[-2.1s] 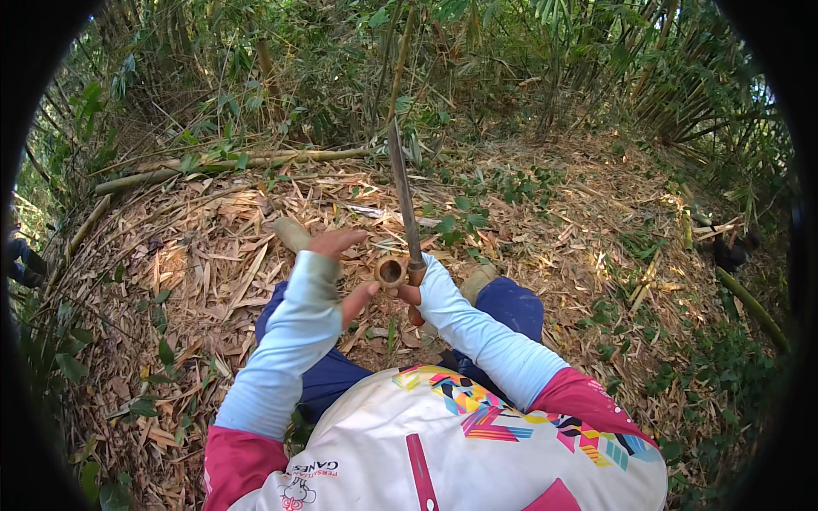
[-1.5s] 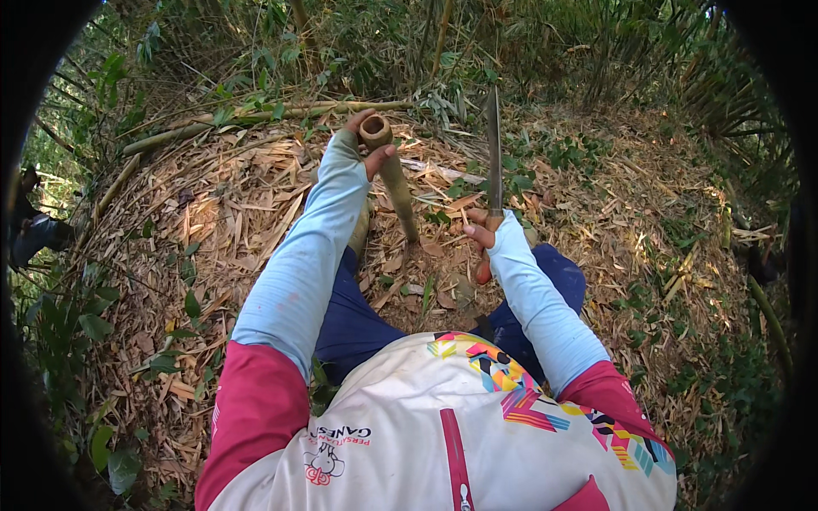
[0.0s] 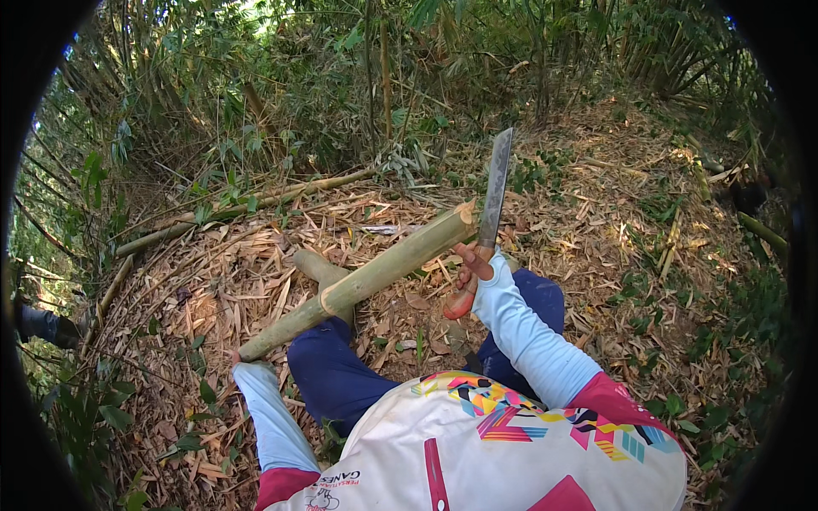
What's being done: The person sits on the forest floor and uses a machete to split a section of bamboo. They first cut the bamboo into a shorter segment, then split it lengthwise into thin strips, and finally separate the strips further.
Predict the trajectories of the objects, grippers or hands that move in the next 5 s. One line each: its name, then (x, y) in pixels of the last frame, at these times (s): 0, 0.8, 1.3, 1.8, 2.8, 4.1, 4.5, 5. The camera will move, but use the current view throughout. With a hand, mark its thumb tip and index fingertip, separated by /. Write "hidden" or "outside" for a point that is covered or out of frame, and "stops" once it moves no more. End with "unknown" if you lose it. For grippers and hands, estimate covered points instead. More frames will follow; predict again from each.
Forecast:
machete with wooden handle: (489, 220) (496, 212) (487, 204) (461, 204) (377, 282) (396, 260) (402, 267) (410, 277)
short green bamboo section: hidden hidden (370, 292) (401, 302) (407, 251) (397, 277) (402, 288) (387, 296)
right hand: (463, 253)/(465, 253) (446, 250)/(459, 245) (449, 239)/(444, 233) (452, 296)/(424, 255) (461, 296)/(456, 276) (485, 257)/(479, 247) (566, 239)/(575, 236) (469, 294)/(473, 278)

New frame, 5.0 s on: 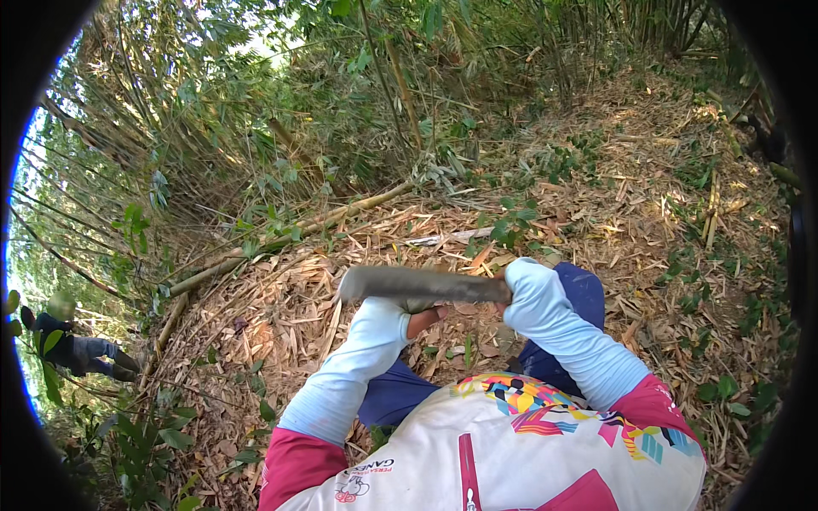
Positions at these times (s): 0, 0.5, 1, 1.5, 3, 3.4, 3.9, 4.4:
machete with wooden handle: (441, 286) (413, 298) (563, 174) (419, 291) (431, 307) (449, 213) (560, 227) (446, 274)
short green bamboo section: (419, 307) (417, 276) (402, 293) (409, 307) (440, 285) (424, 300) stops
left hand: (438, 306)/(428, 283) (430, 310)/(421, 278) (415, 318)/(406, 287) (429, 311)/(425, 290) (438, 323)/(440, 300) (435, 329)/(436, 302) (427, 324)/(419, 296) (434, 320)/(421, 291)
right hand: (500, 297)/(502, 280) (492, 276)/(491, 266) (568, 220)/(573, 216) (499, 286)/(498, 279) (497, 294)/(500, 285) (540, 219)/(541, 216) (571, 261)/(579, 254) (506, 297)/(511, 284)

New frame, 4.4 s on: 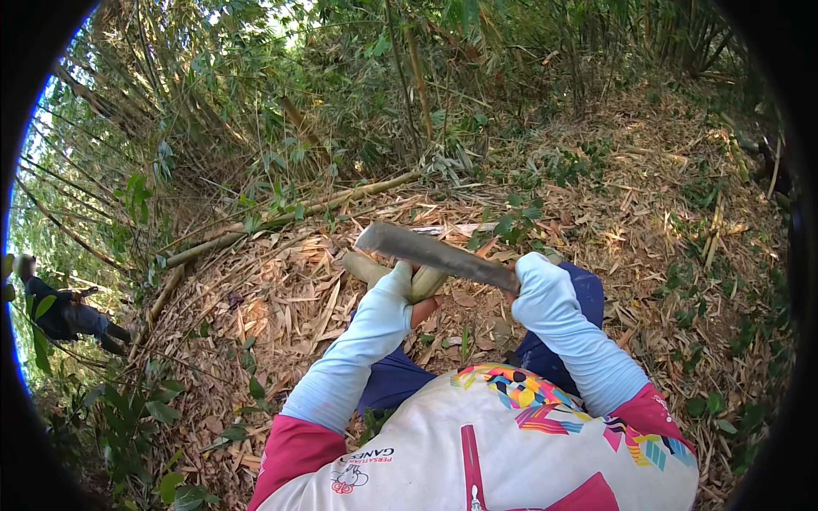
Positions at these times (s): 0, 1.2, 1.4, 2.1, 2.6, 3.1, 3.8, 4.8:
machete with wooden handle: (454, 261) (452, 263) (463, 259) (476, 259) (449, 262) (609, 177) (624, 225) (546, 249)
short green bamboo section: (426, 282) (438, 282) (445, 279) (437, 277) (443, 280) (448, 320) (274, 302) (298, 288)
left hand: (439, 305)/(428, 275) (449, 284)/(444, 267) (450, 286)/(453, 257) (443, 289)/(447, 257) (447, 294)/(451, 264) (442, 336)/(432, 316) (280, 257)/(257, 219) (144, 290)/(162, 262)
right hand: (511, 289)/(517, 276) (520, 257)/(521, 252) (517, 253)/(524, 252) (535, 270)/(537, 261) (503, 263)/(505, 257) (622, 212)/(622, 211) (599, 263)/(606, 267) (529, 294)/(542, 290)

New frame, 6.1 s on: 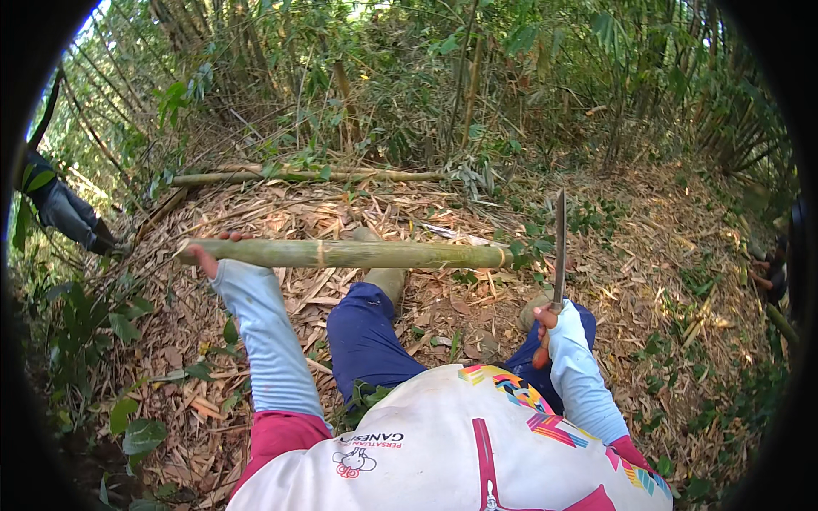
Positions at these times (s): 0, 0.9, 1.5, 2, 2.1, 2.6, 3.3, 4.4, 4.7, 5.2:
machete with wooden handle: (560, 271) (544, 283) (532, 287) (529, 278) (528, 277) (537, 284) (520, 261) (471, 254) (479, 250) (483, 243)
short green bamboo section: (339, 254) (382, 284) (411, 285) (421, 292) (421, 287) (426, 284) (433, 270) (458, 275) (463, 274) (467, 267)
left hand: (188, 250)/(214, 236) (360, 284)/(350, 252) (411, 298)/(396, 266) (445, 288)/(431, 275) (447, 285)/(433, 271) (453, 283)/(439, 269) (458, 278)/(439, 250) (469, 296)/(469, 268) (467, 294)/(464, 265) (465, 288)/(464, 263)
right hand: (534, 309)/(544, 308) (522, 321)/(533, 320) (513, 327)/(524, 324) (508, 322)/(518, 318) (508, 319)/(517, 316) (510, 336)/(517, 328) (507, 333)/(517, 312) (484, 339)/(495, 315) (481, 336)/(490, 315) (488, 327)/(503, 315)

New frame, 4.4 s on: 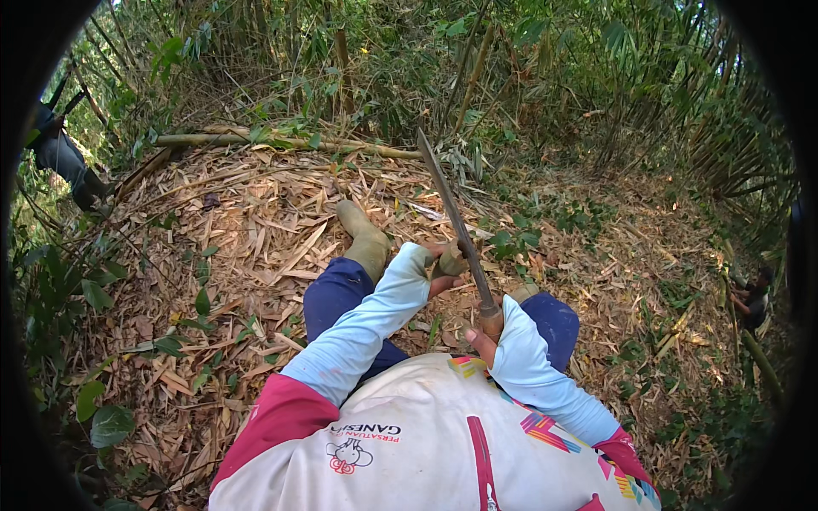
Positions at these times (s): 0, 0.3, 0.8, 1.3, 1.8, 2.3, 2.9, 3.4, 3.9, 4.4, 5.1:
machete with wooden handle: (467, 243) (476, 239) (479, 232) (488, 234) (489, 222) (524, 213) (481, 230) (545, 207) (503, 236) (551, 217) (520, 241)
short green bamboo section: (449, 262) (454, 262) (458, 255) (460, 253) (462, 253) (467, 253) (462, 256) (464, 255) (463, 272) (468, 246) (462, 255)
left hand: (458, 285)/(461, 257) (456, 283)/(456, 253) (454, 277)/(455, 250) (459, 274)/(463, 248) (462, 278)/(462, 247) (462, 280)/(460, 247) (462, 283)/(461, 256) (461, 280)/(463, 256) (428, 288)/(403, 239) (409, 258)/(379, 222) (379, 242)/(353, 221)
right hand: (473, 333)/(486, 309) (471, 330)/(480, 308) (477, 320)/(492, 309) (477, 320)/(482, 298) (481, 315)/(495, 302) (492, 309)/(506, 294) (477, 320)/(489, 306) (508, 301)/(522, 282) (493, 318)/(503, 304) (523, 319)/(534, 300) (503, 303)/(514, 292)

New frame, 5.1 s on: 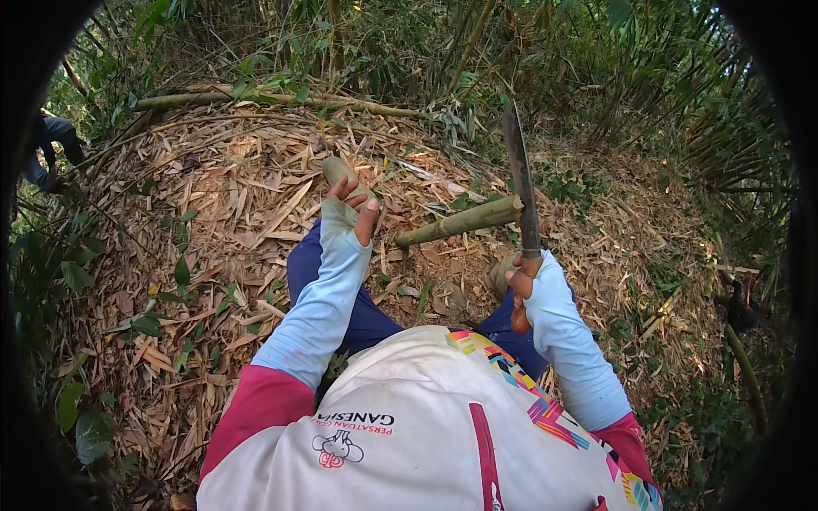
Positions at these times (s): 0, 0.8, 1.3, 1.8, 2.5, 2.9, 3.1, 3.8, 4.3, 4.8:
machete with wooden handle: (527, 211) (450, 213) (448, 197) (457, 178) (449, 167) (453, 174) (451, 182) (433, 173) (429, 184) (422, 171)
short green bamboo section: (463, 221) (425, 219) (425, 205) (435, 193) (431, 181) (432, 187) (431, 191) (422, 189) (412, 194) (414, 185)
left hand: (372, 202)/(344, 178) (552, 86)/outside (514, 128)/(505, 59) (525, 94)/(521, 35) (481, 106)/(476, 56) (478, 114)/(468, 73) (482, 118)/(471, 73) (482, 86)/(473, 32) (452, 111)/(447, 64) (428, 103)/(415, 72)
right hand: (505, 276)/(517, 264) (461, 275)/(475, 256) (467, 254)/(476, 241) (481, 238)/(485, 226) (484, 227)/(489, 216) (486, 231)/(493, 219) (479, 232)/(486, 221) (466, 231)/(472, 218) (456, 239)/(462, 222) (465, 220)/(471, 211)

